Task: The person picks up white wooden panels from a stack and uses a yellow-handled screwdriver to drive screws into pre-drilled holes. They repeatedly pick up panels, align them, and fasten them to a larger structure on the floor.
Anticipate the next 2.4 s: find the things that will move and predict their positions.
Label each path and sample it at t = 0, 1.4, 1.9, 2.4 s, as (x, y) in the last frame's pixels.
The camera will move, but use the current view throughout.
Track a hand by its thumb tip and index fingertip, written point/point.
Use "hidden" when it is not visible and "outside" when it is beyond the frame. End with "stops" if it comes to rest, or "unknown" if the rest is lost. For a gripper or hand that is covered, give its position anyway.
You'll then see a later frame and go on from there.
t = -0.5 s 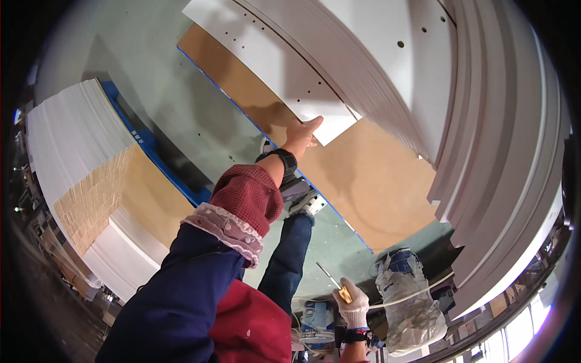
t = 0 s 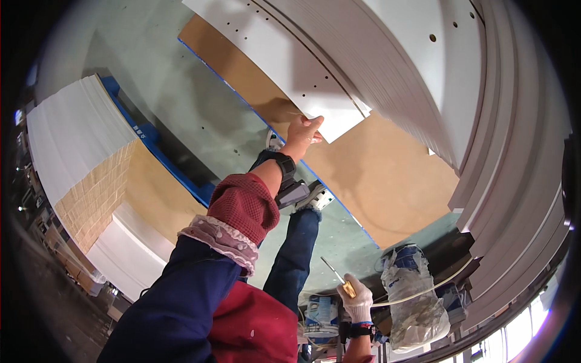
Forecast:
yellow-handled tool with metal shaft: (345, 285) (348, 276) (350, 272) (346, 270)
left hand: (321, 117)/(312, 122) (304, 84)/(285, 93) (294, 92)/(284, 98) (317, 106)/(293, 98)
right hand: (340, 288)/(347, 278) (344, 278)/(350, 269) (347, 274)/(354, 264) (343, 271)/(349, 260)

